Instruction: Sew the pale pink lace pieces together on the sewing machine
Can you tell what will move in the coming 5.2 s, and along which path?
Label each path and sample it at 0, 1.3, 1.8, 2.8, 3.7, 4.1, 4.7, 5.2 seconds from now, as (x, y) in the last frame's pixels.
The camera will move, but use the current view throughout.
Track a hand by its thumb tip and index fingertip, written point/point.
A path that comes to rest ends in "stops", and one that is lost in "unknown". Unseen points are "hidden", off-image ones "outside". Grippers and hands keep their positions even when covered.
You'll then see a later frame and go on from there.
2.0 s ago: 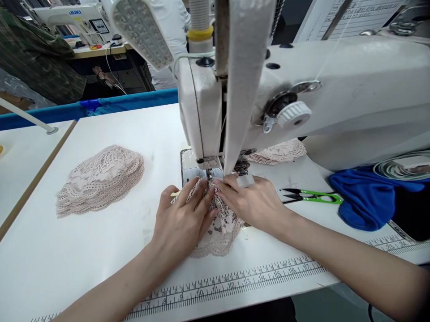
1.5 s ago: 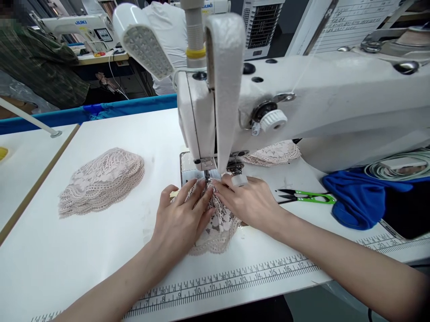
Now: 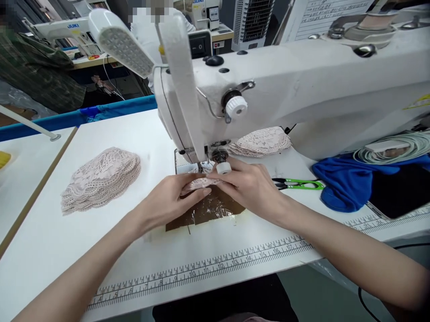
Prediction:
left hand: (202, 187)/(205, 185) (196, 202)/(207, 191) (193, 193)/(205, 180) (193, 185)/(201, 178) (202, 183)/(198, 181) (195, 182)/(199, 182) stops
right hand: (216, 177)/(208, 178) (217, 187)/(214, 194) (216, 176)/(210, 183) (208, 177)/(207, 179) (208, 172)/(207, 174) (208, 173)/(207, 174) (210, 172)/(209, 174) (212, 172)/(205, 176)

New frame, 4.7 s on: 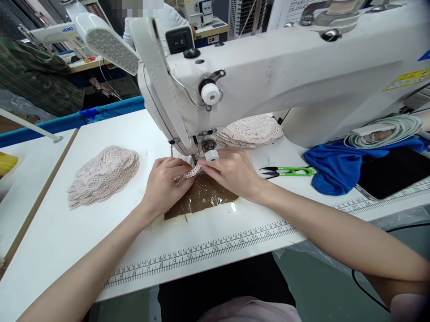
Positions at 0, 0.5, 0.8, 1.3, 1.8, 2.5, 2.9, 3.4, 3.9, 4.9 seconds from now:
pale pink lace piece: (187, 170) (189, 171) (190, 172) (189, 172) (191, 169) (190, 163) (189, 162) (187, 161) (186, 158) (182, 154)
left hand: (191, 173)/(194, 176) (189, 175)/(194, 174) (197, 174)/(194, 172) (196, 177)/(197, 179) (194, 189)/(202, 179) (192, 181)/(201, 172) (195, 184)/(202, 176) (195, 185)/(201, 176) (194, 181)/(201, 171) (188, 178)/(188, 169)
right hand: (202, 162)/(202, 165) (204, 162)/(199, 167) (203, 162)/(199, 167) (203, 168)/(202, 172) (212, 180)/(207, 186) (212, 172)/(206, 179) (204, 177)/(203, 176) (203, 178)/(202, 174) (203, 174)/(204, 171) (207, 170)/(204, 169)

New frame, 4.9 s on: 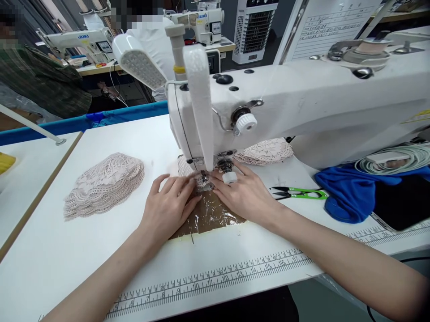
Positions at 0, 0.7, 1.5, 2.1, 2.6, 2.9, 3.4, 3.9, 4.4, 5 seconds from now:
pale pink lace piece: (191, 168) (210, 211) (211, 208) (211, 204) (210, 196) (210, 196) (211, 182) (212, 198) (212, 198) (210, 193)
left hand: (197, 195)/(197, 185) (199, 198)/(206, 188) (203, 204)/(208, 190) (201, 198)/(208, 185) (198, 204)/(206, 202) (204, 211)/(212, 194) (198, 184)/(207, 186) (202, 200)/(209, 193) (201, 204)/(209, 194) (198, 200)/(210, 191)
right hand: (218, 187)/(213, 185) (224, 194)/(212, 191) (218, 192)/(213, 182) (217, 190)/(213, 179) (210, 229)/(211, 193) (225, 198)/(216, 205) (226, 178)/(219, 180) unknown

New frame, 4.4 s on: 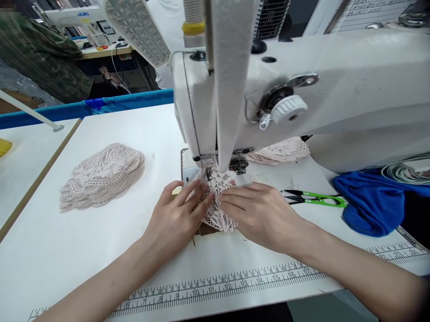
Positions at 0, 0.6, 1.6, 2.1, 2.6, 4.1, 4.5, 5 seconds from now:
pale pink lace piece: (216, 199) (215, 193) (209, 184) (206, 178) (206, 179) (197, 162) (179, 207) (195, 228)
left hand: (205, 205)/(213, 195) (201, 200)/(214, 190) (201, 206)/(213, 198) (199, 198)/(214, 190) (206, 207)/(212, 198) (201, 189)/(203, 172) (215, 226)/(219, 222) (197, 194)/(192, 204)
right hand: (236, 203)/(224, 210) (233, 198)/(221, 203) (227, 197)/(219, 201) (228, 191)/(218, 193) (231, 196)/(217, 197) (234, 181)/(224, 183) (237, 182)/(225, 184) (208, 229)/(218, 221)

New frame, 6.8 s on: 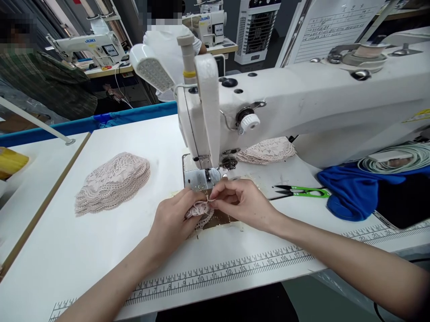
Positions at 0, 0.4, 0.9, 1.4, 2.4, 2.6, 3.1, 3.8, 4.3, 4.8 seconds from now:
pale pink lace piece: (199, 213) (200, 211) (201, 211) (202, 212) (200, 214) (200, 218) (202, 221) (203, 224) (202, 224) (199, 211)
left hand: (198, 204)/(203, 203) (194, 203)/(204, 200) (197, 203)/(205, 200) (197, 203)/(206, 199) (194, 204)/(205, 205) (202, 208)/(210, 200) (210, 215)/(208, 213) (211, 215)/(212, 212) (208, 217)/(211, 218) (207, 204)/(202, 185)
right hand: (212, 202)/(212, 201) (214, 201)/(214, 196) (215, 201)/(213, 196) (214, 202)/(213, 195) (214, 204)/(210, 206) (222, 211)/(213, 216) (225, 220)/(217, 226) (217, 214)/(215, 215) (222, 219)/(219, 225) (216, 191)/(215, 196)

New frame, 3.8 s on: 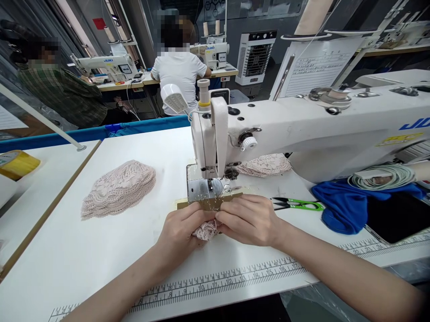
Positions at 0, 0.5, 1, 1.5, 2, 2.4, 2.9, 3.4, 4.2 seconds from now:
pale pink lace piece: (206, 230) (206, 229) (202, 219) (199, 210) (199, 204) (198, 201) (198, 201) (198, 202) (201, 192)
left hand: (214, 221)/(215, 219) (211, 224)/(214, 224) (209, 212)/(206, 194) (214, 215)/(218, 203) (211, 206)/(217, 196) (211, 206)/(217, 195) (211, 204)/(216, 194) (212, 234)/(207, 223) (210, 194)/(205, 205)
right hand: (220, 221)/(218, 222) (225, 224)/(222, 230) (218, 200)/(217, 205) (221, 194)/(216, 194) (227, 200)/(219, 197) (226, 200)/(217, 195) (225, 198)/(218, 194) (223, 204)/(213, 203) (218, 190)/(215, 191)

